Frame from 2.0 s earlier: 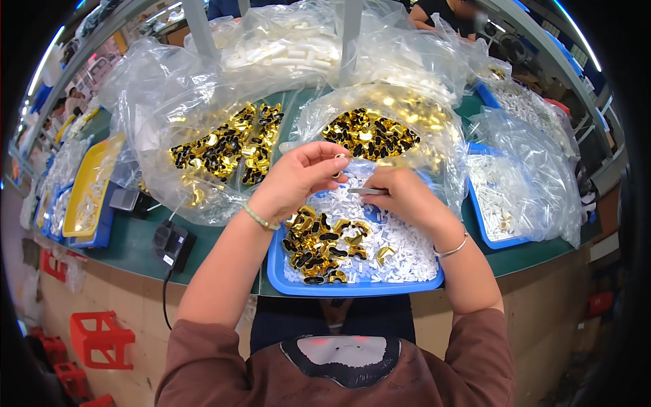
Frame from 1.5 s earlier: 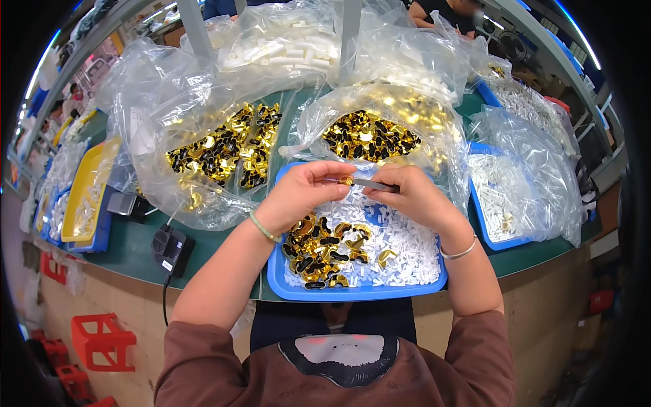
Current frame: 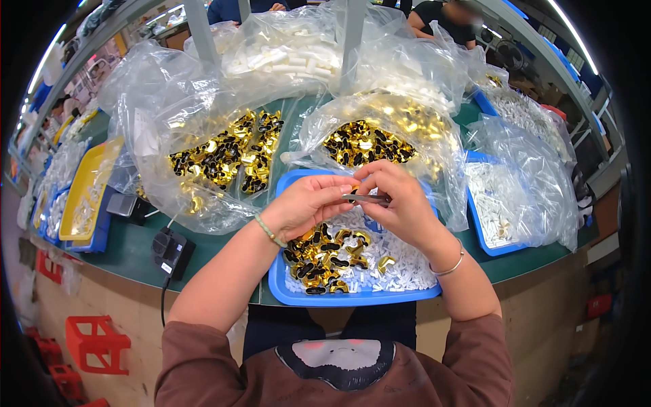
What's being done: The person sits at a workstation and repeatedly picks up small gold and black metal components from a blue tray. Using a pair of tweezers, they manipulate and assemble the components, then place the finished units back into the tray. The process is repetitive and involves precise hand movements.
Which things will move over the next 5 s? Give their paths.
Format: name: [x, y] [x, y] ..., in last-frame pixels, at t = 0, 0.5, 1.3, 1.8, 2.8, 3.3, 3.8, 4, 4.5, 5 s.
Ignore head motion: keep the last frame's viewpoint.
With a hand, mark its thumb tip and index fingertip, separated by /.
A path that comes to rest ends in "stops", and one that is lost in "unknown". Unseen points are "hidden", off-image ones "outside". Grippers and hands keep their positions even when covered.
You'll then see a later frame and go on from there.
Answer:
metal tweezers: [368, 198] [365, 196] [362, 196] [366, 194] [373, 193] [372, 199] [373, 197] [373, 196] [376, 191] [418, 178]
curved gold and black component: [353, 194] [350, 195] [352, 195] [350, 196] [354, 191] hidden hidden hidden [359, 192] [350, 179]
left hand: [345, 186]/[357, 184] [344, 188]/[356, 185] [344, 191]/[357, 185] [343, 190]/[358, 186] [346, 194]/[359, 184] [353, 196]/[366, 187] [351, 196]/[364, 187] [351, 199]/[364, 188] [353, 195]/[364, 187] [345, 185]/[353, 172]
right hand: [365, 202]/[367, 194] [361, 202]/[366, 194] [361, 204]/[368, 193] [361, 200]/[366, 191] [367, 199]/[361, 183] [362, 204]/[359, 188] [362, 203]/[358, 189] [361, 203]/[358, 189] [365, 200]/[361, 185] [403, 163]/[389, 171]

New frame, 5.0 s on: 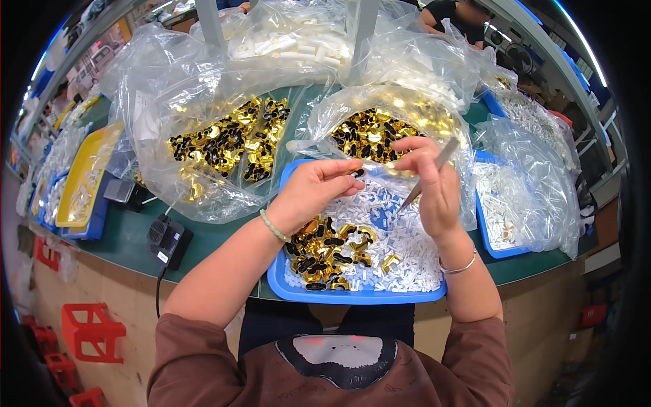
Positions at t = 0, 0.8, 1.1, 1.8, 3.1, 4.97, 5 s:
metal tweezers: [429, 174] [406, 173] [406, 175] [407, 178] [398, 198] [393, 192] [390, 198]
right hand: [415, 158]/[400, 166] [385, 174]/[384, 164] [385, 176]/[384, 167] [383, 178]/[387, 169] [373, 195]/[379, 186] [394, 196]/[394, 194] [393, 204]/[393, 200]

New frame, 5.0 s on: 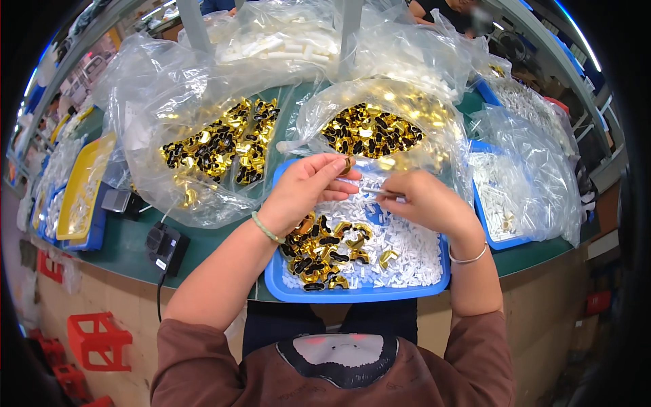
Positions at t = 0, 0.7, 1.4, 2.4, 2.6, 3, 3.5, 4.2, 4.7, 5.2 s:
metal tweezers: [384, 193] [386, 162] [392, 166] [382, 196] [378, 205] [427, 160] [387, 177] [384, 187] [374, 192] [388, 166]
curved gold and black component: [347, 165] [347, 166] [357, 178] [353, 179] [351, 177] [312, 140] hidden hidden hidden hidden
left hand: [341, 163]/[353, 162] [338, 163]/[350, 156] [352, 178]/[357, 167] [352, 181]/[354, 171] [350, 180]/[354, 169] [284, 133]/[310, 128] [333, 187]/[340, 181] [304, 205]/[316, 185] [329, 217]/[343, 205] [345, 192]/[354, 172]
right hand: [387, 199]/[387, 195] [376, 180]/[376, 175] [374, 173]/[372, 160] [369, 193]/[367, 183] [369, 197]/[365, 188] [403, 158]/[398, 140] [386, 181]/[385, 172] [384, 194]/[384, 184] [375, 201]/[377, 194] [376, 178]/[374, 168]

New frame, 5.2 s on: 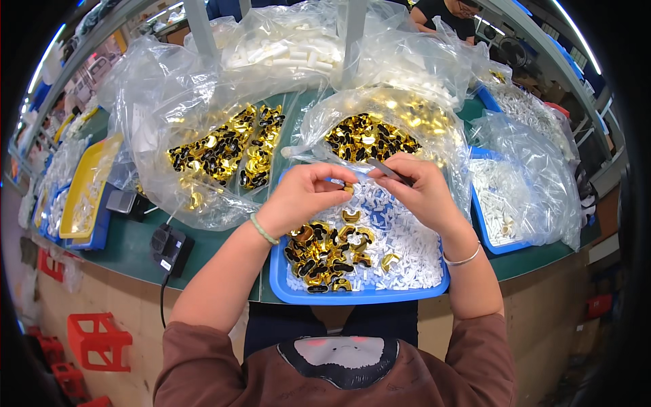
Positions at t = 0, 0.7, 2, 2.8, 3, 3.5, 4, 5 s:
metal tweezers: [390, 172] [387, 174] [384, 179] [373, 186] [380, 188] [382, 170] [374, 181] [427, 176]
left hand: [347, 197]/[357, 178] [352, 183]/[362, 168] [355, 190]/[366, 170] [357, 197]/[373, 175] [356, 195]/[373, 174] [359, 191]/[372, 170] [353, 187]/[368, 174] [339, 184]/[358, 175]
right hand: [378, 184]/[376, 175] [378, 181]/[377, 169] [374, 185]/[371, 168] [369, 191]/[363, 174] [369, 187]/[366, 173] [369, 187]/[375, 169] [367, 193]/[358, 172] [405, 176]/[405, 177]

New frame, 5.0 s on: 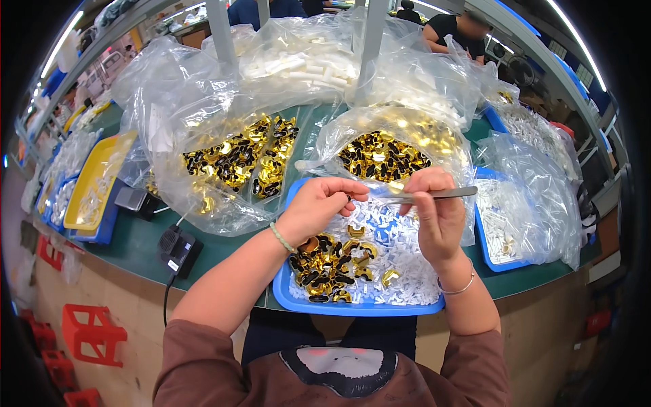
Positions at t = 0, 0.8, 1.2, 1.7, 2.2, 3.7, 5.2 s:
metal tweezers: [431, 194] [391, 202] [383, 221] [383, 232] [395, 207] [387, 211] [395, 189]
curved gold and black component: [349, 196] [351, 194] [350, 196] [350, 196] [350, 195] [346, 175] [364, 199]
left hand: [346, 198]/[365, 190] [349, 198]/[366, 185] [348, 196]/[365, 186] [349, 198]/[362, 189] [343, 191]/[362, 185] [347, 178]/[359, 171] [361, 200]/[367, 190]
right hand: [411, 194]/[411, 195] [373, 207]/[373, 196] [366, 214]/[364, 208] [366, 217]/[362, 210] [375, 206]/[375, 199] [392, 226]/[395, 217] [381, 199]/[380, 192]

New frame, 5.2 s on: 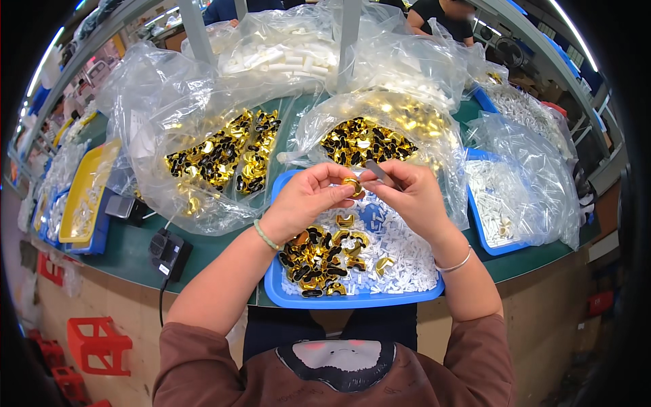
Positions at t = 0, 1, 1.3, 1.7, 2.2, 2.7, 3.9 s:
metal tweezers: [384, 176] [363, 213] [385, 204] [385, 181] [386, 183] [382, 200] [392, 177]
left hand: [350, 189]/[355, 178] [351, 189]/[352, 178] [349, 184]/[351, 172] [351, 186]/[353, 175] [349, 184]/[355, 176] [340, 177]/[349, 170] [350, 196]/[358, 185]
right hand: [370, 187]/[369, 179] [368, 195]/[364, 191] [373, 187]/[370, 173] [372, 186]/[366, 174] [370, 183]/[367, 176] [370, 197]/[354, 177] [368, 195]/[366, 190]

